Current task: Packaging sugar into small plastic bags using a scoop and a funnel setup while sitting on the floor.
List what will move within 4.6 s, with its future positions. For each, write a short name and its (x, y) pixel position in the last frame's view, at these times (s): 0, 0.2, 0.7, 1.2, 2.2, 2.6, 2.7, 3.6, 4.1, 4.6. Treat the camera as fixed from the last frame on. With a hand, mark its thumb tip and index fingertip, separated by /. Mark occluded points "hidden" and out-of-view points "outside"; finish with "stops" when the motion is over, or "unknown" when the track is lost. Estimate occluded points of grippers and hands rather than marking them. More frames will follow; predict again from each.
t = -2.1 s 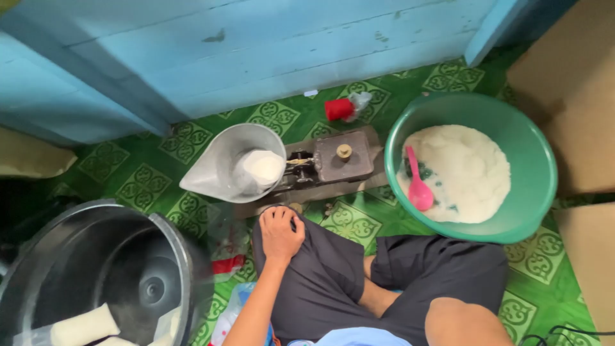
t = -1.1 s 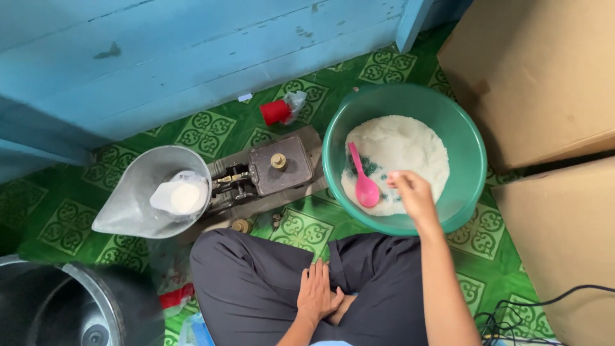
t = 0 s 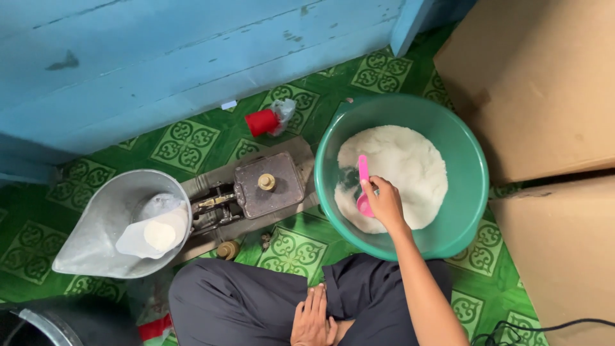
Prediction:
pink plastic spoon: (365, 186) (377, 196) (396, 211) (394, 212) (382, 215) (289, 232) (254, 242) (81, 291) (91, 281) (300, 207)
right hand: (365, 184)/(365, 184) (376, 195)/(377, 185) (401, 205)/(401, 201) (418, 208)/(411, 201) (440, 215)/(432, 210) (374, 215)/(365, 209) (347, 219)/(338, 211) (183, 268)/(178, 263) (200, 263)/(196, 256) (373, 220)/(371, 208)

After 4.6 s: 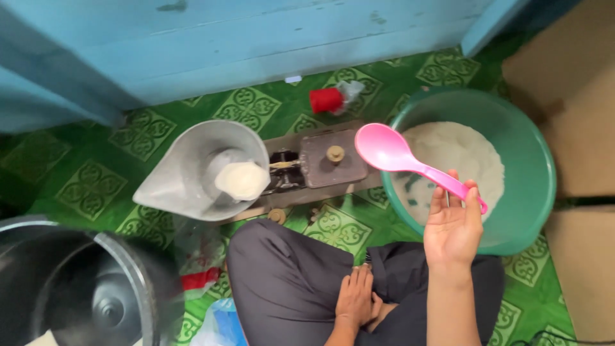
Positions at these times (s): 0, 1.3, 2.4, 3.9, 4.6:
pink plastic spoon: (417, 166) (434, 195) (460, 187) (266, 192) (312, 167)
right hand: (473, 193)/(470, 183) (454, 199)/(447, 196) (511, 205)/(502, 198) (300, 205)/(301, 198) (365, 180)/(366, 166)

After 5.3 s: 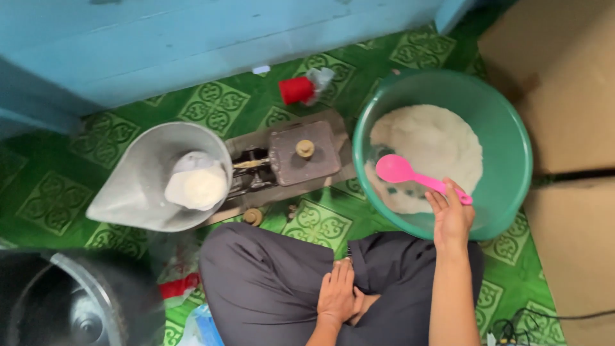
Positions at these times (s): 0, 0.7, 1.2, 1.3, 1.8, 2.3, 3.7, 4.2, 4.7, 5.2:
pink plastic spoon: (419, 178) (445, 185) (412, 192) (410, 194) (422, 189) (429, 180) (267, 198) (228, 204) (193, 209) (179, 211)
right hand: (451, 188)/(449, 182) (462, 202)/(458, 196) (438, 216)/(429, 207) (438, 219)/(425, 207) (447, 206)/(438, 194) (446, 200)/(446, 191) (293, 217)/(293, 195) (251, 214)/(250, 196) (221, 218)/(207, 203) (211, 226)/(195, 216)

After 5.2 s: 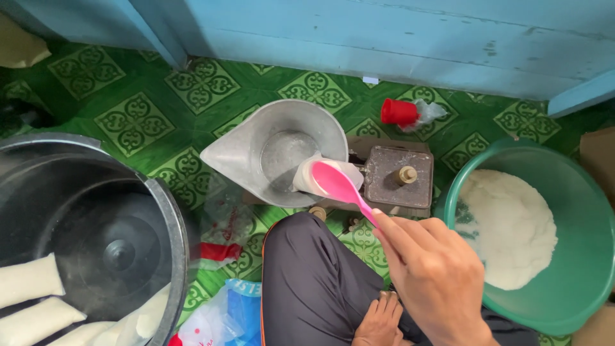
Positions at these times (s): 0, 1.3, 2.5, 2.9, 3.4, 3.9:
pink plastic spoon: (357, 199) (489, 240) (500, 235) (503, 234) (519, 229) (508, 229)
right hand: (387, 227)/(380, 212) (493, 271)/(496, 256) (505, 255)/(505, 249) (510, 253)/(509, 247) (523, 249)/(529, 241) (515, 250)/(517, 244)

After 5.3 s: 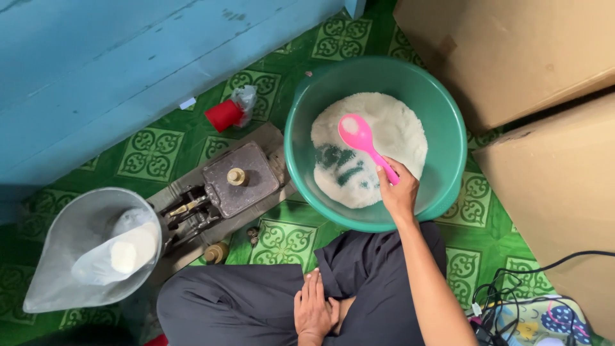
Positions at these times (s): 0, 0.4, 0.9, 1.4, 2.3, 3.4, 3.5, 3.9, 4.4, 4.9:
pink plastic spoon: (370, 150) (351, 165) (242, 234) (108, 289) (72, 292) (280, 190) (321, 181) (362, 182) (364, 173) (371, 157)
left hand: (331, 299)/(317, 272) (332, 297)/(317, 272) (332, 301)/(318, 277) (335, 296)/(324, 277) (335, 284)/(329, 276) (334, 295)/(321, 272) (334, 296)/(321, 272) (334, 296)/(321, 272) (336, 298)/(321, 271) (337, 301)/(323, 272)
right hand: (380, 169)/(386, 159) (372, 183)/(374, 169) (277, 246)/(266, 225) (131, 295)/(126, 277) (75, 292)/(90, 277) (305, 207)/(312, 193) (344, 197)/(351, 187) (376, 194)/(381, 187) (378, 181)/(379, 179) (382, 171)/(384, 164)

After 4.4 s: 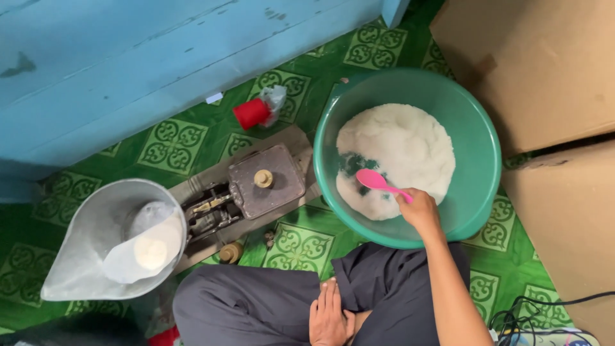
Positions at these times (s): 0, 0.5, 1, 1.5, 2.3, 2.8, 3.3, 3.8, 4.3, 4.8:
pink plastic spoon: (386, 187) (394, 172) (406, 174) (403, 189) (302, 248) (156, 298) (118, 291) (96, 305) (83, 304) (70, 312)
left hand: (348, 312)/(334, 283) (348, 314)/(336, 284) (347, 313)/(335, 284) (347, 311)/(334, 284) (347, 315)/(336, 288) (347, 308)/(339, 288) (336, 291)/(338, 292) (338, 290)/(338, 291) (334, 291)/(336, 296) (345, 303)/(335, 290)
right hand: (400, 197)/(401, 195) (405, 187)/(406, 180) (416, 199)/(421, 187) (417, 213)/(422, 199) (335, 266)/(332, 243) (183, 306)/(179, 284) (138, 297)/(137, 276) (118, 316)/(103, 293) (116, 321)/(94, 306) (111, 323)/(82, 312)

